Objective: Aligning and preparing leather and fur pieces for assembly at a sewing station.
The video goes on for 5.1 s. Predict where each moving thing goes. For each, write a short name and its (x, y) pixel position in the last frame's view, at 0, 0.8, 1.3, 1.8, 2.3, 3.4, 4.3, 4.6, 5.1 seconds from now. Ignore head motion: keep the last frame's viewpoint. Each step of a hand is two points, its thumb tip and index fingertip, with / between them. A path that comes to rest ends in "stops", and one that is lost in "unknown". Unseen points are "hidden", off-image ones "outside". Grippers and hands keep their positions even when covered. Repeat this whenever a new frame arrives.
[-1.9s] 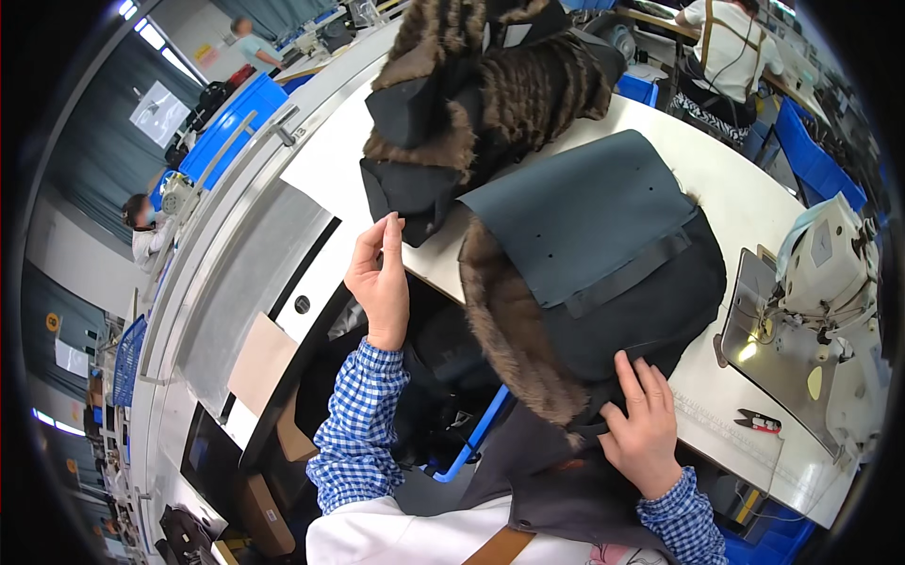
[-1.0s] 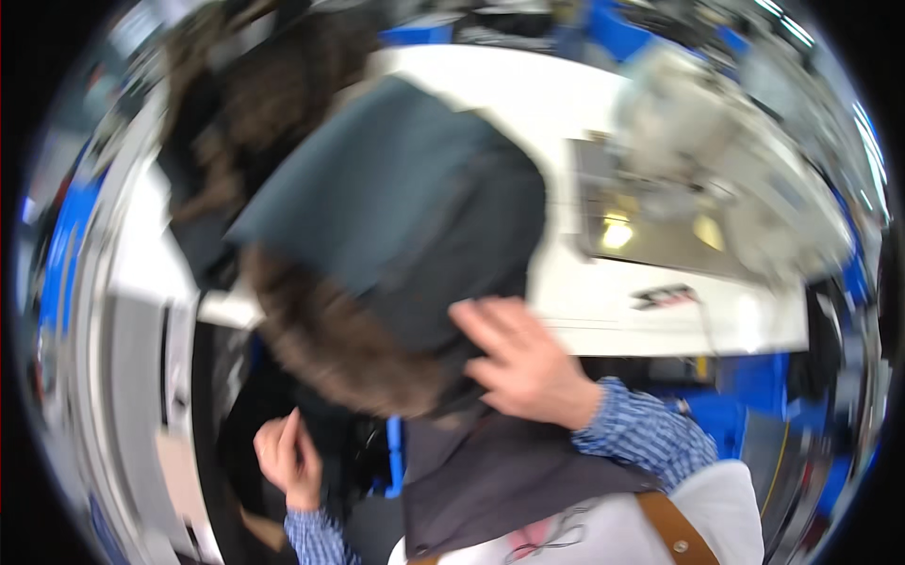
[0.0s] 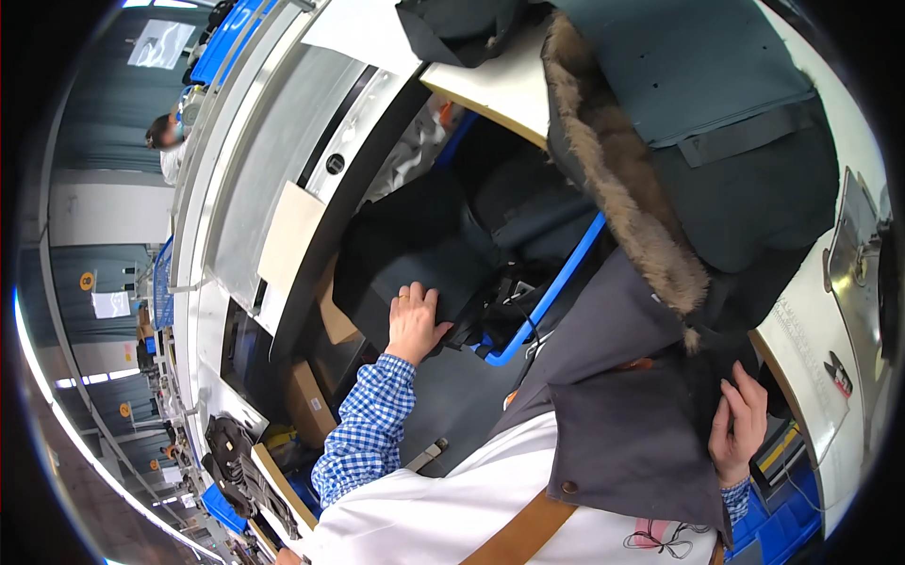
teal and black fur-lined hat: (693, 155) (693, 155) (693, 155) (693, 155) (723, 138) (802, 283) (748, 221) (757, 540) (736, 380)
black fabric panel: (406, 254) (415, 246) (390, 278) (650, 54) (808, 219) (821, 241) (817, 226) hidden (718, 411)
left hand: (445, 323)/(435, 294) (442, 312)/(425, 296) (321, 280)/(324, 276) unknown
right hand: (729, 399)/(730, 383) (707, 393)/(713, 381) (795, 277)/(780, 227) (739, 237)/(733, 209) (732, 282)/(726, 271) (812, 233)/(799, 221) (837, 212)/(816, 190) unknown

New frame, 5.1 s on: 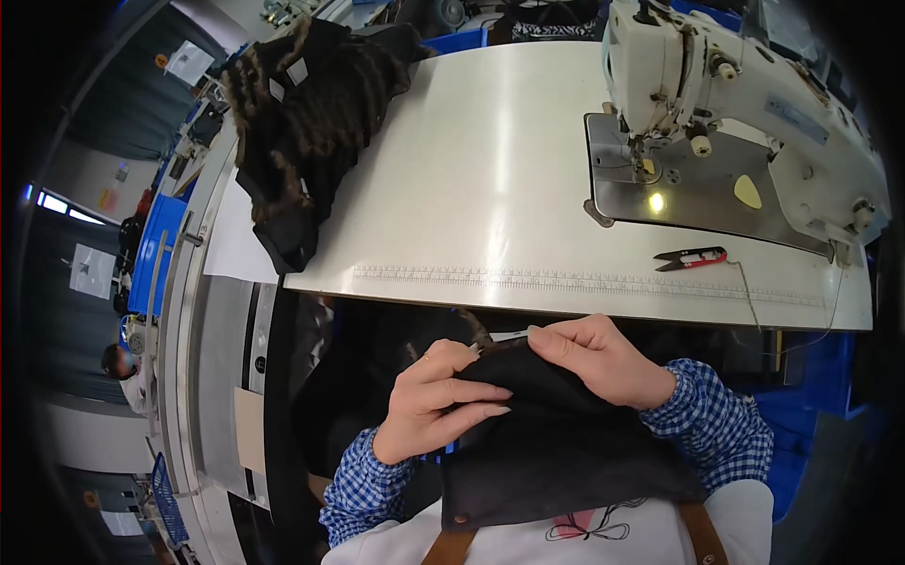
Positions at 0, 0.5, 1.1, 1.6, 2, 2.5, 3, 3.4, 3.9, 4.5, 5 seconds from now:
teal and black fur-lined hat: (530, 360) (517, 320) (509, 322) (501, 324) (500, 324) (510, 319) (526, 315) (507, 318) (509, 318) (523, 327) (522, 326)
black fabric panel: (530, 388) (512, 366) (520, 371) (520, 369) (512, 373) (506, 374) (491, 371) (490, 372) (494, 377) stops
left hand: (501, 409)/(504, 390) (492, 361)/(488, 348) (501, 356)/(501, 342) (504, 363)/(505, 342) (493, 356)/(496, 340) (482, 362)/(479, 353) (460, 348)/(460, 341) (462, 361)/(461, 354) (468, 364)/(466, 360) (462, 379)/(455, 374) (462, 378)/(458, 372)
right hand: (532, 334)/(523, 369) (538, 331)/(547, 311) (539, 354)/(552, 345) (540, 352)/(556, 346) (530, 360)/(553, 347) (524, 361)/(554, 351) (532, 367)/(538, 352) (526, 353)/(539, 340) (528, 358)/(548, 352) (522, 389)/(533, 373) (529, 386)/(538, 370)

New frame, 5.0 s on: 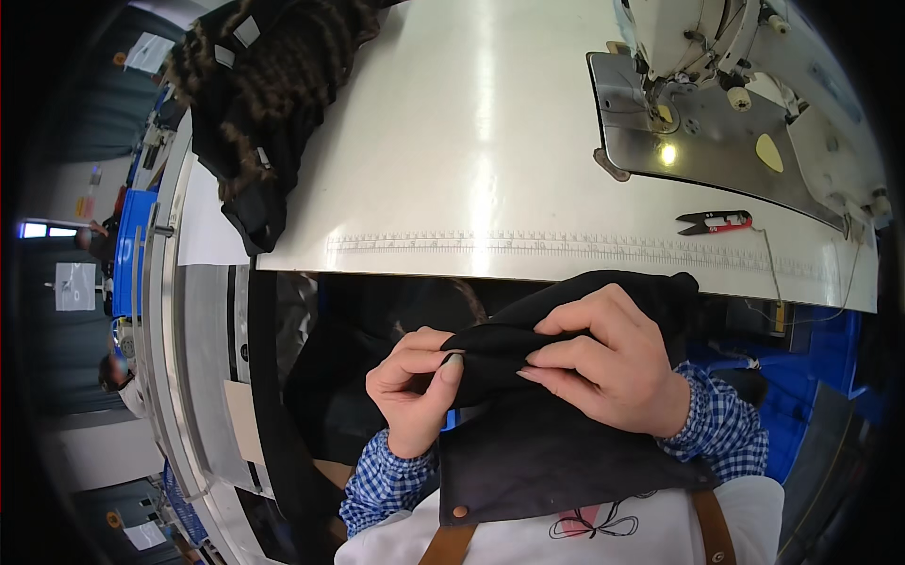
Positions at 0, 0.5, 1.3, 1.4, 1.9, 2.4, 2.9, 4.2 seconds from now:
teal and black fur-lined hat: (530, 308) (509, 307) (509, 305) (509, 304) (505, 310) (516, 314) (519, 314) (509, 291)
black fabric panel: (495, 367) (505, 367) (497, 361) (497, 361) (505, 375) (503, 383) (503, 380) (501, 361)
left hand: (460, 365)/(455, 359) (481, 359)/(475, 353) (476, 351)/(469, 346) (475, 351)/(467, 344) (495, 369)/(496, 316) (495, 372)/(497, 332) (493, 362)/(497, 327) (475, 321)/(486, 288)
right hand: (538, 372)/(549, 357) (533, 357)/(542, 340) (530, 352)/(544, 342) (530, 352)/(544, 344) (526, 356)/(522, 327) (528, 356)/(515, 287) (532, 352)/(518, 288) (518, 325)/(513, 246)

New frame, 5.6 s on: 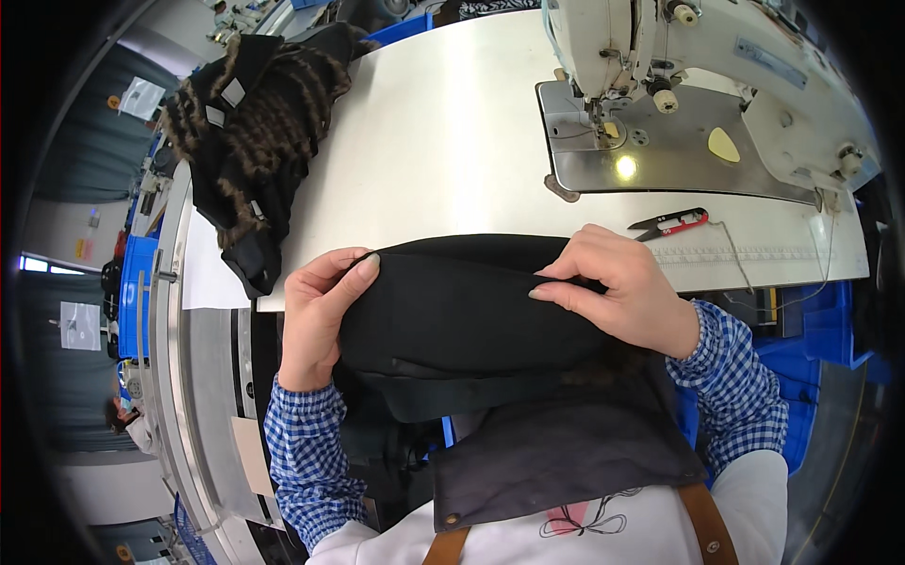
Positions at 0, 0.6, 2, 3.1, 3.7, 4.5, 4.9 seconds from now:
teal and black fur-lined hat: (488, 391) (480, 387) (479, 319) (483, 318) (512, 301) (521, 292) (512, 321)
black fabric panel: (467, 314) (458, 306) (453, 375) (459, 368) (476, 353) (477, 340) (461, 371)
left hand: (371, 265)/(372, 253) (367, 260)/(370, 247) (377, 364)/(378, 353) (363, 351)/(360, 338) (343, 330)/(340, 314) (340, 318)/(340, 307) (342, 338)/(338, 322)
right hand: (548, 300)/(554, 277) (541, 290)/(540, 245) (536, 358)/(545, 343) (558, 354)/(536, 315) (589, 350)/(586, 333) (584, 323)/(592, 324) (585, 373)/(589, 370)

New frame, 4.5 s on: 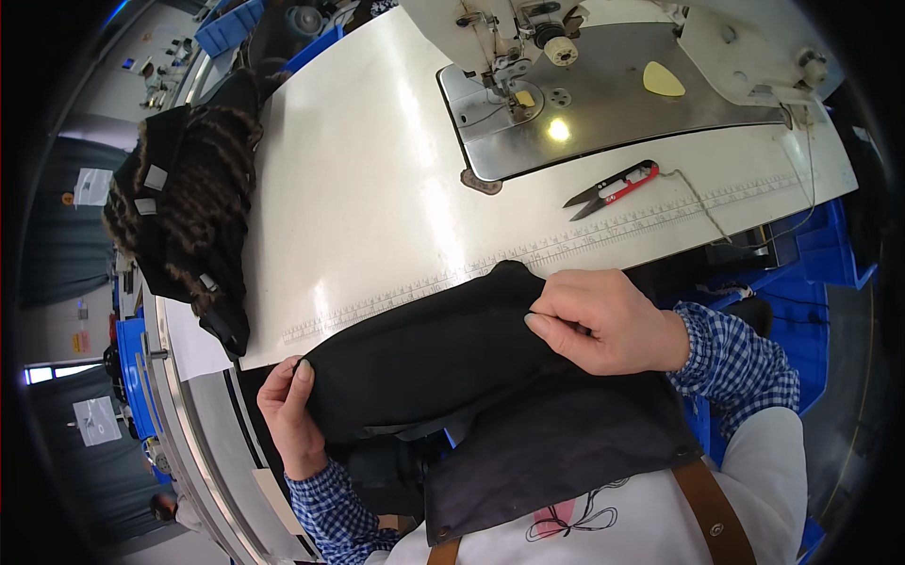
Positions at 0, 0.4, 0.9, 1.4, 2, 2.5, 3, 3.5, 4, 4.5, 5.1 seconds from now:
teal and black fur-lined hat: (467, 304) (463, 337) (420, 355) (419, 358) (435, 364) (444, 361) (449, 359) (446, 365) (451, 365) (449, 361) (430, 366)
black fabric panel: (431, 364) (422, 400) (413, 407) (412, 408) (426, 405) (443, 398) (453, 402) (443, 402) (449, 404) (445, 413) (436, 423)
left hand: (306, 367)/(303, 355) (311, 386)/(305, 371) (336, 407)/(333, 395) (339, 416)/(335, 404) (347, 403)/(344, 393) (360, 404)/(351, 381) (383, 433)/(371, 405) (371, 407)/(356, 380) (382, 420)/(367, 403) (382, 436)/(380, 417) (371, 447)/(372, 439)
right hand: (537, 325)/(547, 324) (549, 378)/(551, 376) (544, 386)/(522, 383) (517, 354)/(484, 332) (516, 346)/(523, 345) (524, 325)/(536, 342) (535, 301)/(524, 327) (539, 342)/(534, 322) (540, 301)/(538, 288) (498, 279)/(500, 272) (478, 259)/(477, 258)

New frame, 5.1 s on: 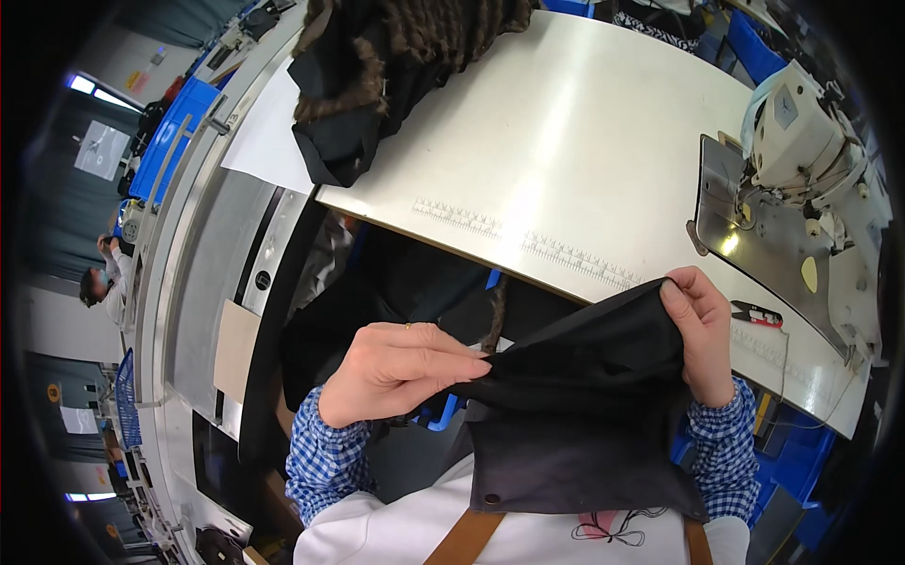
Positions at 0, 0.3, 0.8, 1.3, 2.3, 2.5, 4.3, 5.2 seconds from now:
teal and black fur-lined hat: (587, 339) (586, 310) (591, 339) (590, 341) (592, 351) (592, 346) (597, 334) (598, 362)
black fabric panel: (552, 391) (481, 359) (308, 433) (325, 460) (349, 397) (324, 378) hidden hidden
stack of black fabric panels: (322, 328) (322, 328) (322, 328) (322, 328) (322, 328) (299, 322) hidden hidden
left hand: (460, 376)/(480, 370) (352, 298)/(356, 274) (200, 320)/(216, 317) (312, 391)/(299, 397) (331, 345)/(323, 344) (250, 347)/(255, 337) unknown
right hand: (668, 287)/(662, 284) (722, 260)/(695, 253) (734, 272)/(707, 254) (734, 286)/(730, 251) (723, 309)/(737, 259) (734, 293)/(734, 256) (726, 261)/(710, 261) (660, 306)/(650, 305)

